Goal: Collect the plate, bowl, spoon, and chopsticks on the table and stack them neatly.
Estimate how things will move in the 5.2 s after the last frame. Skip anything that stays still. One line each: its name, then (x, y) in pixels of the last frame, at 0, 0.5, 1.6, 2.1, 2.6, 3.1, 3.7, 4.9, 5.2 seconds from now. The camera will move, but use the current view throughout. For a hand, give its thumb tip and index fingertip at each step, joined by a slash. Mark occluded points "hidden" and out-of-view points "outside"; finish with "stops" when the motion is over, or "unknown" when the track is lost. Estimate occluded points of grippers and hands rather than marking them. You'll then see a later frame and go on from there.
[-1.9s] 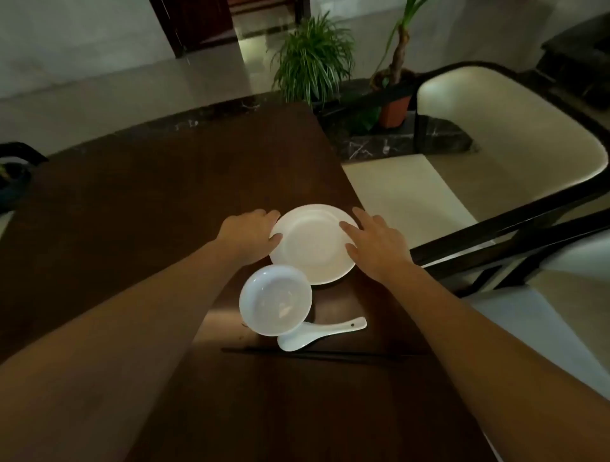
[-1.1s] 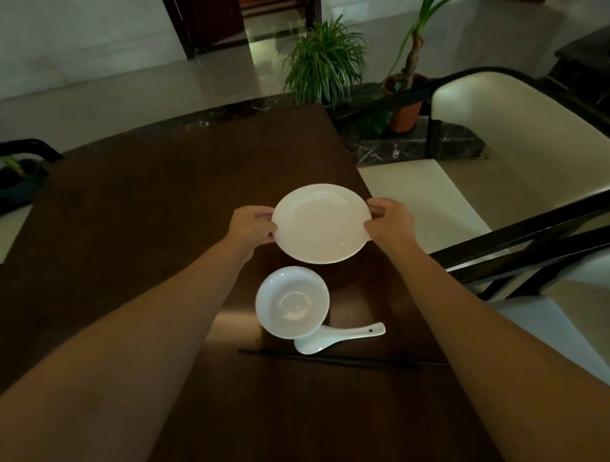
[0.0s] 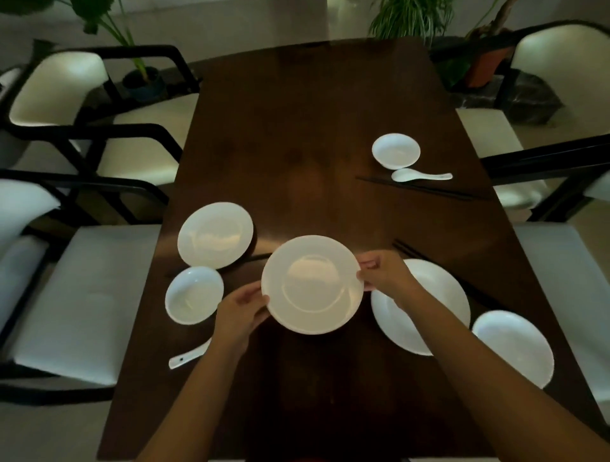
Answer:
white plate: (313, 284) (297, 388) (315, 392) (280, 441) (280, 441) hidden hidden hidden hidden
white plate: (426, 303) (426, 303) (419, 300) (338, 326) (314, 347) (312, 349) (299, 347) stops
white plate: (215, 234) (215, 234) (215, 234) (215, 234) (215, 234) (215, 234) (215, 234) (234, 221) (274, 248)
left hand: (267, 296)/(267, 285) (266, 356)/(266, 343) (266, 353)/(267, 343) (255, 342)/(266, 346) (268, 355)/(268, 345) (266, 358)/(264, 345) (255, 359)/(256, 346) stops
right hand: (357, 278)/(351, 266) (358, 343)/(353, 330) (418, 360)/(414, 334) (353, 365)/(345, 350) (339, 416)/(323, 391) (345, 428)/(319, 394) (305, 311)/(299, 291) (271, 213)/(269, 200) (319, 248)/(320, 232)

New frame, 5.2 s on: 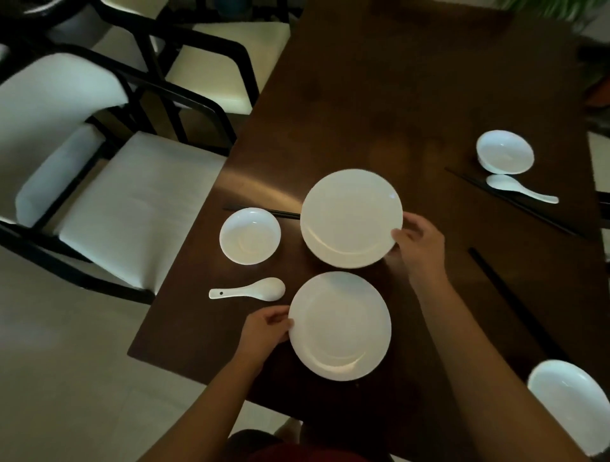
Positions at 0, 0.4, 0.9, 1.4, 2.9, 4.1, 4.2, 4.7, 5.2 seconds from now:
white plate: (339, 325) (332, 372) hidden hidden hidden hidden hidden hidden hidden
white plate: (351, 218) (345, 316) (345, 326) (381, 318) (388, 343) stops
small white bowl: (250, 235) (250, 235) (250, 235) (250, 235) (328, 254) (390, 316) (388, 313) (386, 313) (370, 334)
small white bowl: (572, 404) (572, 404) (572, 404) (572, 404) (572, 404) (565, 403) (563, 402) (567, 390) (403, 306)
left hand: (291, 318)/(293, 307) (292, 309)/(296, 309) (296, 320)/(296, 308) (332, 309)/(328, 293) (305, 270)/(307, 241) (361, 347)/(363, 333) (358, 346)/(363, 334) (356, 345)/(369, 335) (357, 312)/(351, 300)
right hand: (394, 234)/(399, 217) (392, 321)/(391, 302) (392, 334)/(390, 314) (428, 330)/(430, 318) (359, 264)/(358, 247) (609, 436)/outside outside outside (446, 320)/(439, 303)

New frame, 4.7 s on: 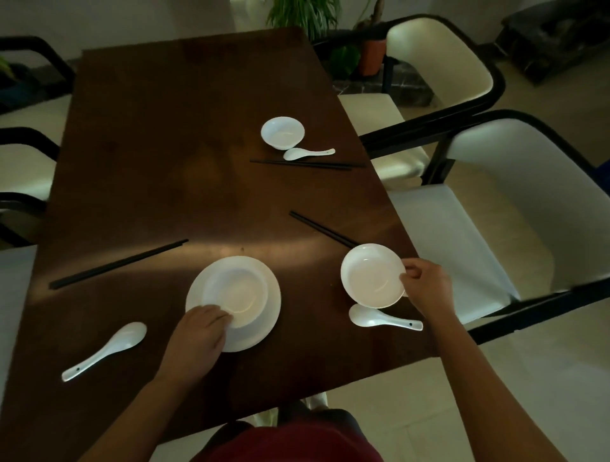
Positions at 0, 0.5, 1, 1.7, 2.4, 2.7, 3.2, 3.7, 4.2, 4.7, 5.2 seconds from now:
small white bowl: (236, 295) (223, 319) hidden hidden hidden hidden hidden hidden hidden hidden hidden
small white bowl: (373, 275) (240, 283) (236, 289) (239, 278) (240, 278) (238, 277) (234, 297) hidden hidden hidden hidden
small white bowl: (283, 132) (283, 132) (283, 132) (283, 132) (281, 129) (259, 122) (238, 259) (237, 276) (235, 287) (238, 299) (238, 299)
white ceramic spoon: (109, 349) (109, 349) (109, 349) (109, 349) (109, 349) (109, 349) (109, 349) (109, 349) (109, 349) (109, 349) (123, 341)
white ceramic spoon: (381, 319) (381, 319) (381, 319) (381, 319) (381, 319) (381, 319) (381, 319) (381, 319) (381, 319) (381, 319) (363, 315)
left hand: (221, 335)/(229, 320) (199, 307)/(198, 301) (209, 305)/(206, 293) (214, 294)/(212, 286) (212, 293)/(209, 281) (211, 291)/(210, 281) (191, 274)/(208, 283) (213, 293)/(209, 284) (208, 304)/(204, 290) (172, 319)/(171, 307) (115, 364)/(111, 340)
right hand: (406, 276)/(398, 265) (273, 274)/(266, 264) (269, 276)/(266, 269) (293, 168)/(295, 153) (291, 146)/(287, 141) (274, 139)/(271, 138) (264, 281)/(255, 273) (261, 290)/(252, 269) (259, 277)/(257, 264) (265, 288)/(266, 273) (355, 322)/(354, 294)

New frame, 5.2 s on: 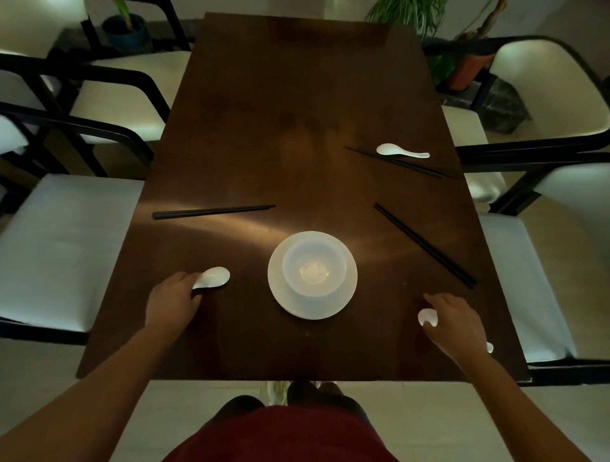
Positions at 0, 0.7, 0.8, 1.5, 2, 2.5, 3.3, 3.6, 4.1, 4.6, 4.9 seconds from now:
white ceramic spoon: (203, 281) (240, 288) (239, 277) (310, 238) (323, 299) hidden hidden hidden hidden hidden hidden
white ceramic spoon: (432, 320) (414, 316) (410, 314) (326, 253) (336, 254) (371, 198) (363, 151) (370, 147) (368, 149) hidden hidden
white ceramic spoon: (399, 151) (399, 151) (399, 151) (399, 151) (399, 151) (399, 151) (395, 145) (395, 135) (370, 154) (349, 172) (333, 193)
left hand: (197, 298)/(196, 276) (235, 295)/(234, 283) (235, 289)/(231, 278) (319, 255)/(329, 255) (336, 268)/(343, 260) (363, 209)/(362, 205) (354, 167)/(353, 165) (362, 162)/(359, 159) (363, 163)/(363, 166) (349, 180)/(350, 182) (328, 203)/(333, 201)
right hand: (424, 325)/(428, 297) (406, 320)/(413, 304) (401, 309)/(409, 297) (330, 237)/(336, 231) (343, 228)/(342, 214) (402, 169)/(398, 167) (406, 142)/(404, 141) (400, 131)/(394, 136) (372, 147)/(371, 155) (348, 168)/(354, 181) (354, 164)/(351, 151)

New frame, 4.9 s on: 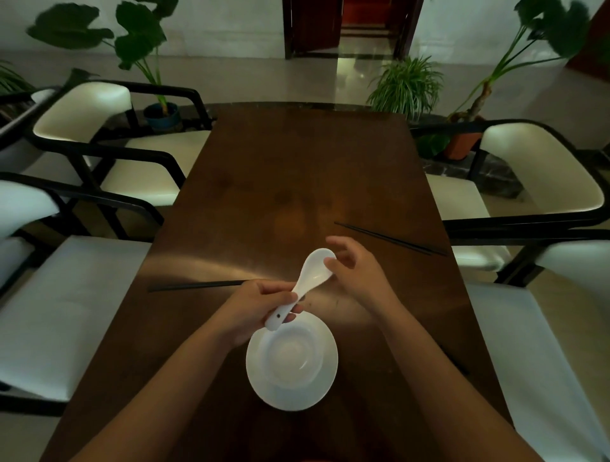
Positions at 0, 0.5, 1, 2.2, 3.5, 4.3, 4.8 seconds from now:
white ceramic spoon: (305, 283) (283, 328) (270, 349) (271, 333) stops
pair of black chopsticks: (205, 285) (205, 285) (205, 285) (213, 285) (320, 233) (361, 272) (366, 276)
pair of black chopsticks: (456, 363) (456, 363) (456, 363) (456, 363) (405, 287) (428, 235) (405, 239)
left hand: (296, 296)/(303, 292) (250, 323)/(256, 321) (244, 341)/(246, 337) (197, 289)/(200, 271) (320, 240)/(325, 236) (363, 275)/(368, 274) (370, 280)/(373, 277)
right hand: (323, 257)/(322, 244) (311, 328)/(310, 320) (303, 342)/(301, 334) (241, 280)/(240, 272) (397, 314)/(404, 301) (386, 265)/(388, 265) (367, 255)/(369, 260)

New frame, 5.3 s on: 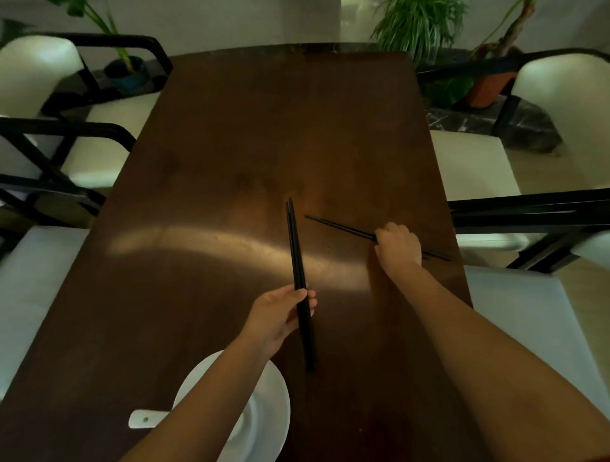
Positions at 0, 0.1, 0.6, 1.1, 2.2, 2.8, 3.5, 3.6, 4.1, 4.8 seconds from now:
pair of black chopsticks: (300, 286) (300, 284) (320, 292) (330, 304) (368, 290) (309, 383) (265, 427) stops
pair of black chopsticks: (300, 286) (300, 285) (320, 293) (330, 306) (368, 292) (308, 386) (264, 430) (266, 429) stops
pair of black chopsticks: (372, 236) (372, 243) (336, 283) (332, 304) (368, 290) (309, 383) (265, 428) stops
left hand: (304, 293)/(309, 285) (305, 291)/(309, 284) (324, 303)/(329, 295) (333, 314)/(340, 304) (346, 334)/(352, 326) outside outside outside outside (184, 398)/(193, 384)
right hand: (380, 241)/(378, 235) (379, 242)/(377, 238) (335, 279)/(336, 283) (327, 291)/(330, 286) (356, 288)/(352, 290) (307, 353)/(305, 361) (276, 368)/(277, 373) (278, 368)/(282, 370) (299, 410)/(296, 405) (279, 437)/(284, 418)

